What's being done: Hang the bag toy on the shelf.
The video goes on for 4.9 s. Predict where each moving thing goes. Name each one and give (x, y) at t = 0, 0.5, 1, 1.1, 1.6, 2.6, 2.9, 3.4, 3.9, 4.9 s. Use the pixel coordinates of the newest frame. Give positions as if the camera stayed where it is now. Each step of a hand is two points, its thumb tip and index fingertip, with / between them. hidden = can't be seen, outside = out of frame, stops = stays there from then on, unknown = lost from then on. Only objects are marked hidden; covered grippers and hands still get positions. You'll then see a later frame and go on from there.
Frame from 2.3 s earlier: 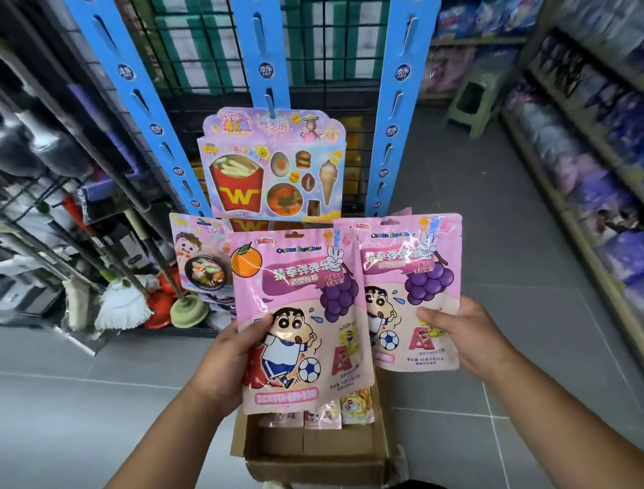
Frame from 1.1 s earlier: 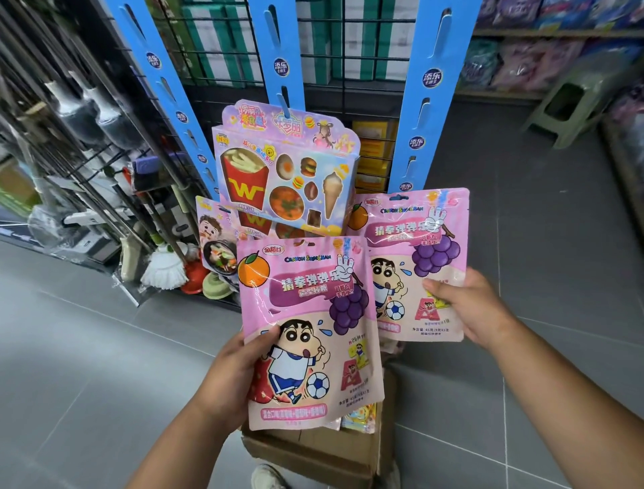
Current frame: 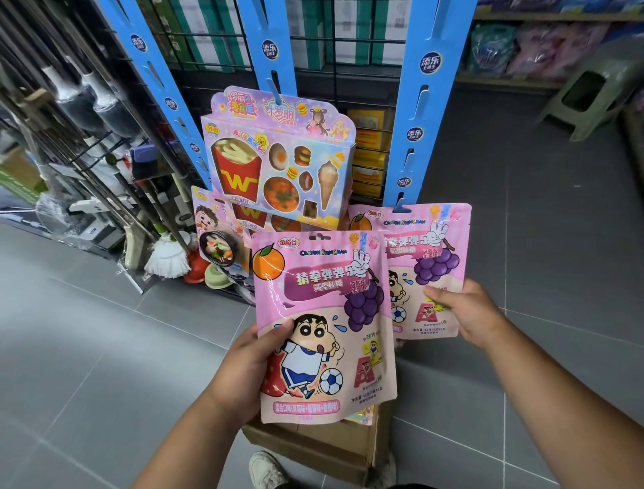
pink cartoon candy bag: (416, 270) (372, 317) (372, 317) (372, 317) (372, 317) (372, 317) (372, 317) (372, 317) (372, 317) hidden
pink cartoon candy bag: (324, 325) (346, 311) (386, 279) (392, 268) (407, 243) (410, 257) (406, 256) stops
left hand: (293, 328)/(304, 324) (316, 314)/(326, 309) (355, 278)/(361, 274) (360, 268)/(363, 264) (375, 234)/(375, 233) (378, 247)/(379, 250) (374, 256)/(372, 252) (361, 294)/(340, 259) (272, 345)/(271, 324) (285, 389)/(276, 374)
right hand: (422, 292)/(422, 280) (446, 282)/(472, 258) (418, 293)/(424, 252) (426, 284)/(431, 244) (440, 252)/(451, 219) (437, 267)/(447, 236) (433, 270)/(444, 245) (416, 310)/(439, 275) (319, 375)/(344, 349) (310, 400)/(327, 387)

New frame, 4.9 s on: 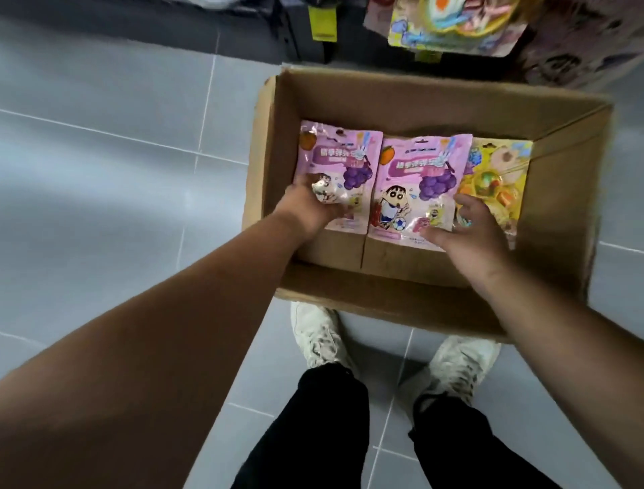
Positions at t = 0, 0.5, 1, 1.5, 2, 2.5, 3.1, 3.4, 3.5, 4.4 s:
pink cartoon candy bag: (337, 176) (338, 178) (348, 184) (347, 179) (349, 180) (352, 192) hidden hidden hidden hidden
pink cartoon candy bag: (418, 190) (416, 188) (421, 187) (420, 187) (419, 194) (438, 211) hidden hidden hidden hidden
left hand: (349, 210)/(315, 182) (344, 185)/(309, 161) (346, 178)/(302, 166) (346, 175)/(323, 163) (348, 182)/(326, 166) (350, 195)/(342, 183) unknown
right hand: (415, 227)/(449, 194) (406, 198)/(451, 166) (412, 194)/(448, 169) (404, 186)/(435, 178) (409, 190)/(429, 180) (426, 215)/(446, 194) unknown

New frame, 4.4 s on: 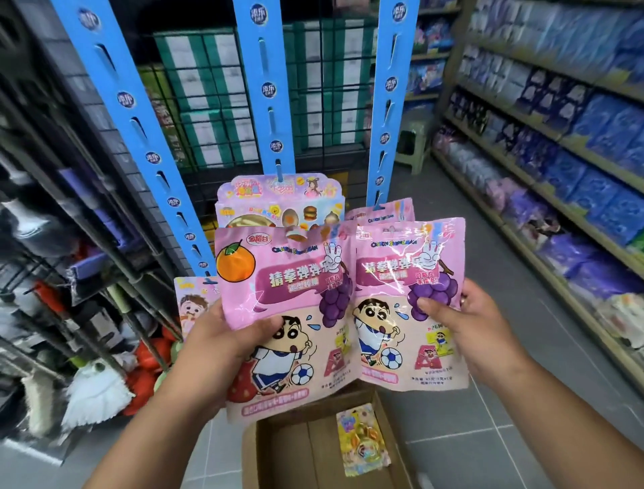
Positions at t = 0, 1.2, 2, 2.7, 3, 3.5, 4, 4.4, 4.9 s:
pink cartoon candy bag: (289, 318) (356, 243) (377, 241) (418, 170) (422, 158) (418, 167) (408, 179) (402, 182) (386, 188)
pink cartoon candy bag: (411, 305) (411, 217) (395, 282) stops
left hand: (290, 329)/(279, 301) (349, 257)/(327, 239) (368, 253)/(348, 238) (392, 175)/(362, 154) (400, 158)/(372, 139) (395, 170)/(372, 151) (388, 187)/(366, 173) (384, 200)/(357, 175) (350, 288)/(325, 251)
right hand: (415, 303)/(423, 286) (452, 199)/(417, 195) (417, 218)/(421, 195) (441, 181)/(448, 129) (438, 171)/(447, 125) (434, 179)/(438, 135) (420, 200)/(435, 149) (414, 219)/(431, 162) (391, 301)/(409, 254)

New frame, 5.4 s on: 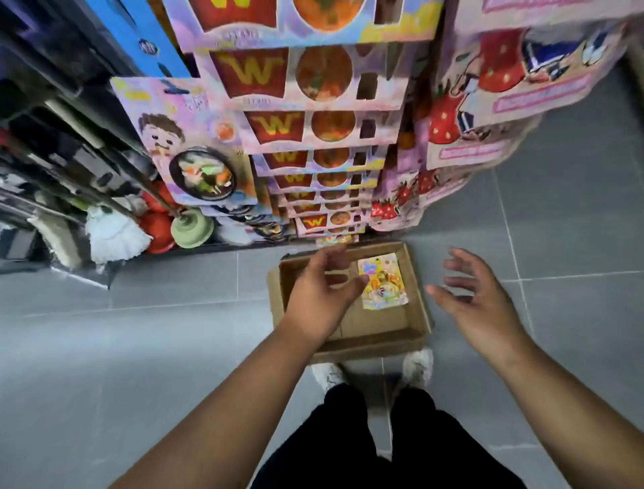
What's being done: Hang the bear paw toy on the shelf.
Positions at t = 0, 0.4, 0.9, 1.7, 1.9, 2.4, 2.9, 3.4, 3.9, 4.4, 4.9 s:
yellow bear paw toy pack: (382, 281) (382, 281) (382, 281) (372, 281) (362, 282) (351, 283) (348, 285) (351, 296) (357, 293) (343, 262) (349, 114)
yellow-green bear paw toy pack: hidden hidden hidden (393, 276) (387, 278) (381, 279) (382, 284) (397, 296) (428, 300) (489, 270) outside
left hand: (365, 277)/(349, 250) (361, 287)/(345, 276) (369, 296)/(356, 288) (369, 290)/(361, 290) (358, 293)/(353, 291) (346, 296)/(343, 293) (346, 299)/(341, 293) (349, 309)/(346, 304) (342, 306)/(342, 303) (321, 293)/(324, 278) (281, 174)/(305, 146)
right hand: (425, 290)/(446, 250) (397, 293)/(410, 270) (381, 302)/(391, 284) (376, 295)/(380, 286) (381, 291)/(389, 283) (376, 289)/(399, 278) (378, 294)/(389, 288) (394, 308)/(399, 301) (429, 322)/(434, 307) (486, 309)/(489, 274) outside/(629, 147)

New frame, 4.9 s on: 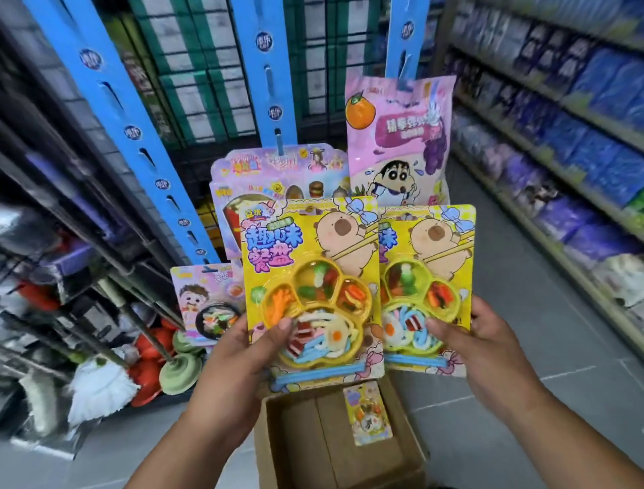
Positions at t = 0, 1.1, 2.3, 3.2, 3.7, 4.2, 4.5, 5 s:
yellow bear paw toy pack: (313, 294) (341, 97) (357, 106) (437, 0) outside (426, 21) (425, 22) (419, 14)
yellow-green bear paw toy pack: (423, 290) (443, 80) (434, 97) (421, 153) stops
left hand: (288, 322)/(296, 307) (326, 115)/(320, 123) (340, 122)/(334, 129) (411, 16)/(403, 28) outside/(402, 9) (405, 40)/(401, 51) (406, 55)/(399, 66) (401, 205)/(390, 197)
right hand: (429, 330)/(426, 296) (473, 95)/(455, 84) (446, 117)/(439, 115) (466, 40)/outside (459, 21)/outside (451, 57)/outside (447, 72)/outside (424, 213)/(448, 166)

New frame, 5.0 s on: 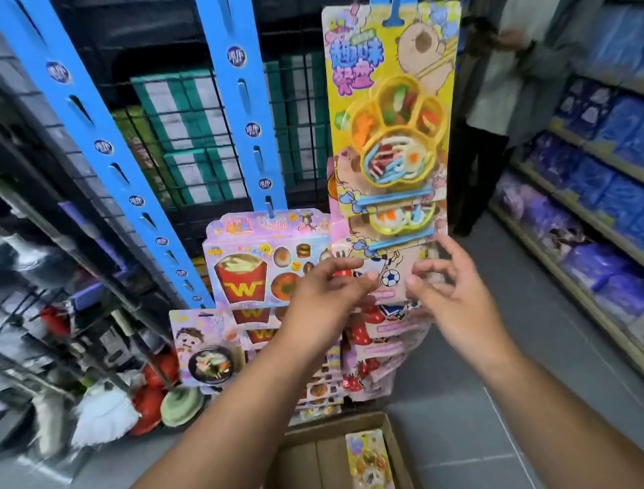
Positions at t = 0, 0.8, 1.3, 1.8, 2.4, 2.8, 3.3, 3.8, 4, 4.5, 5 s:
yellow bear paw toy pack: (369, 461) (369, 461) (369, 461) (368, 464) (347, 467) (349, 471) (343, 478) (338, 473) (338, 467) (338, 439) (330, 329)
yellow bear paw toy pack: hidden hidden hidden hidden (373, 458) (372, 464) (377, 477) (390, 463) (400, 456) (438, 425) (453, 322)
left hand: (375, 281)/(367, 271) (342, 465)/(336, 463) (355, 483)/(346, 482) (360, 477)/(355, 479) (341, 476)/(339, 476) (340, 479)/(339, 480) (332, 482)/(332, 476) (325, 476)/(325, 471) (319, 473)/(322, 465) (312, 462)/(318, 438) (293, 352)/(303, 321)
right hand: (404, 286)/(431, 239) (376, 483)/(387, 456) outside/(379, 479) (368, 488)/(379, 472) (374, 474)/(381, 471) (369, 471)/(373, 474) (375, 480)/(377, 479) (399, 465)/(399, 467) (413, 458)/(413, 460) (465, 433)/(460, 432) (488, 327)/(481, 323)

